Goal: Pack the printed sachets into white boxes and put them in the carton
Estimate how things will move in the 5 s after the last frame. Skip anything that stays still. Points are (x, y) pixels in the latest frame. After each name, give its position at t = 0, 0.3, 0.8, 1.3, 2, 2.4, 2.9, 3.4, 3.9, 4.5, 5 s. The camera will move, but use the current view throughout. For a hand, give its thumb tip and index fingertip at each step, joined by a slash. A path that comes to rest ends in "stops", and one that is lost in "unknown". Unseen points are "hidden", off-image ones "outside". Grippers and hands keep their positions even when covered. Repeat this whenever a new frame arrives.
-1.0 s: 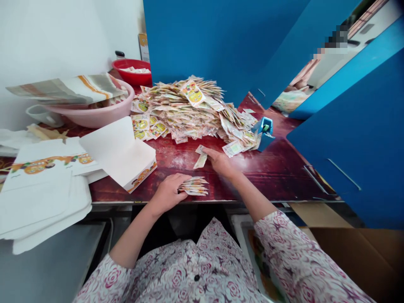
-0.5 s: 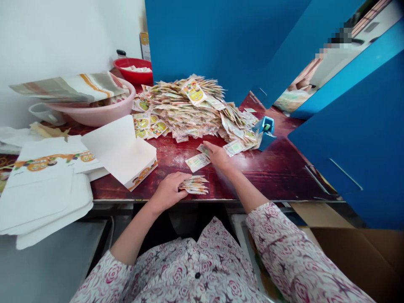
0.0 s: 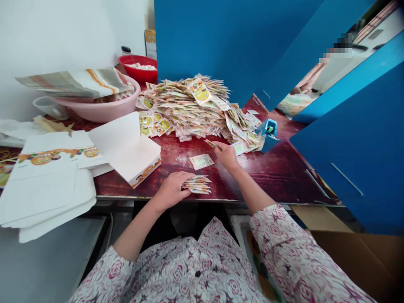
stack of printed sachets: (198, 184) (197, 184) (196, 182) (197, 185) (197, 185) (197, 185) (198, 186) (195, 181) (188, 180) stops
left hand: (186, 189)/(195, 178) (187, 189)/(194, 178) (187, 188)/(192, 183) (188, 191)/(194, 183) (190, 191)/(196, 169) (190, 191)/(196, 171) (190, 193)/(197, 176) (190, 191)/(192, 168) (189, 191)/(184, 166) (191, 193)/(189, 162) (164, 180)/(166, 161)
right hand: (213, 149)/(207, 144) (208, 166)/(197, 159) (197, 172)/(193, 176) (208, 155)/(203, 160) (244, 131)/(237, 134) (210, 166)/(205, 150) (195, 168)/(191, 162) (190, 172)/(184, 171) (191, 193)/(189, 177) (192, 193)/(189, 165) (191, 191)/(185, 175)

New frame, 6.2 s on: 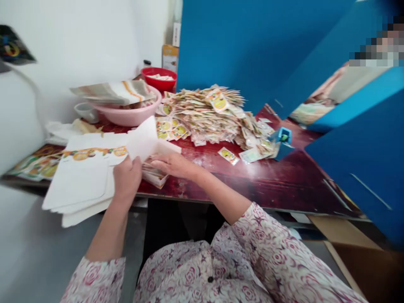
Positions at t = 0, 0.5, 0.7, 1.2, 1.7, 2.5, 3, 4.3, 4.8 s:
stack of printed sachets: (152, 171) (158, 165) stops
stack of printed sachets: hidden hidden hidden (218, 169) (216, 182) (217, 184) stops
left hand: (139, 156)/(139, 162) (162, 183)/(145, 157) (204, 179)/(215, 164) (214, 178)/(220, 163) (210, 182)/(213, 182) (211, 183)/(213, 185) (212, 184)/(219, 182) (211, 188)/(213, 189) (211, 187)/(216, 179)
right hand: (152, 165)/(147, 166) (260, 159)/(252, 147) (249, 161)/(245, 158) (229, 172)/(227, 176) unknown

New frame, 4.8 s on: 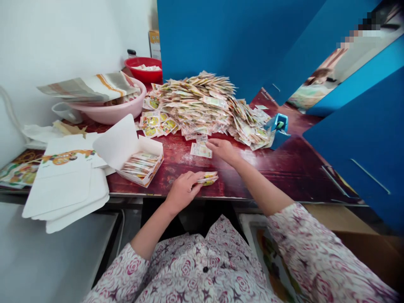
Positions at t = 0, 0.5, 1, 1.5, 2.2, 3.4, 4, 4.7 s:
left hand: (200, 183)/(204, 174) (199, 183)/(202, 173) (198, 184)/(202, 183) (198, 183)/(201, 167) (197, 185)/(203, 178) (197, 187)/(199, 182) (198, 188)/(199, 185) (196, 187)/(194, 163)
right hand: (204, 147)/(204, 147) (205, 142)/(205, 143) (198, 165)/(201, 177) (214, 103)/(211, 92) (217, 158)/(208, 152) (203, 159)/(198, 154) (206, 156)/(210, 155) (197, 174)/(199, 184)

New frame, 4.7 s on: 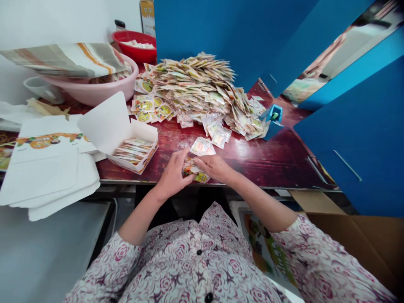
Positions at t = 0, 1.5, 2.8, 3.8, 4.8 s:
left hand: (191, 174)/(190, 150) (194, 175)/(193, 147) (193, 175)/(195, 159) (195, 176)/(195, 148) (196, 176)/(189, 143)
right hand: (193, 161)/(195, 171) (196, 145)/(194, 156) (213, 135)/(214, 133) (217, 133)/(216, 127) (201, 153)/(199, 140)

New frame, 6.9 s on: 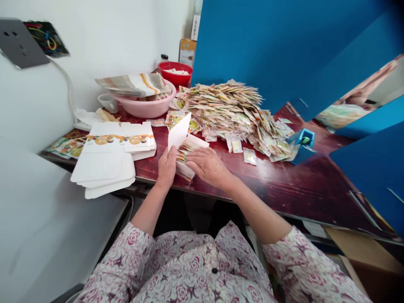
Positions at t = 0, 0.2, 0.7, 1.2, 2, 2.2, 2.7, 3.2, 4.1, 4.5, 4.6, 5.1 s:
white box with orange print: (186, 151) (198, 155) (204, 159) (205, 162) (204, 161) (204, 161) (205, 162) (211, 168) stops
stack of printed sachets: (187, 154) (206, 165) (206, 165) (206, 165) (206, 165) (206, 165) (206, 165) hidden hidden hidden hidden hidden
left hand: (174, 146)/(178, 144) (189, 143)/(193, 145) (190, 151)/(190, 146) (194, 152)/(194, 149) (193, 153)/(194, 148) unknown
right hand: (186, 162)/(182, 161) (196, 162)/(197, 171) (217, 152)/(213, 148) (213, 151)/(209, 149) (224, 158)/(216, 151) (223, 158)/(213, 156) (213, 152)/(215, 147) (215, 163)/(216, 160) (224, 185)/(219, 171) (217, 182)/(213, 169) (217, 179)/(213, 169) (225, 176)/(223, 169)

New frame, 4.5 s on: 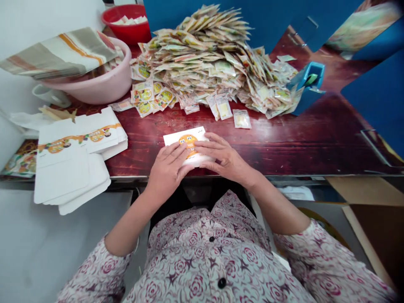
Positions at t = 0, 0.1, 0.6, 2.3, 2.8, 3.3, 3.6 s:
white box with orange print: (188, 149) (188, 149) (189, 150) (201, 129) stops
left hand: (191, 165)/(193, 150) (190, 164)/(193, 150) (180, 166)/(184, 150) (207, 143)/(213, 141) (207, 142)/(214, 140) (205, 142)/(210, 139) (205, 144)/(207, 140)
right hand: (200, 163)/(192, 150) (199, 160)/(191, 150) (207, 155)/(204, 146) unknown

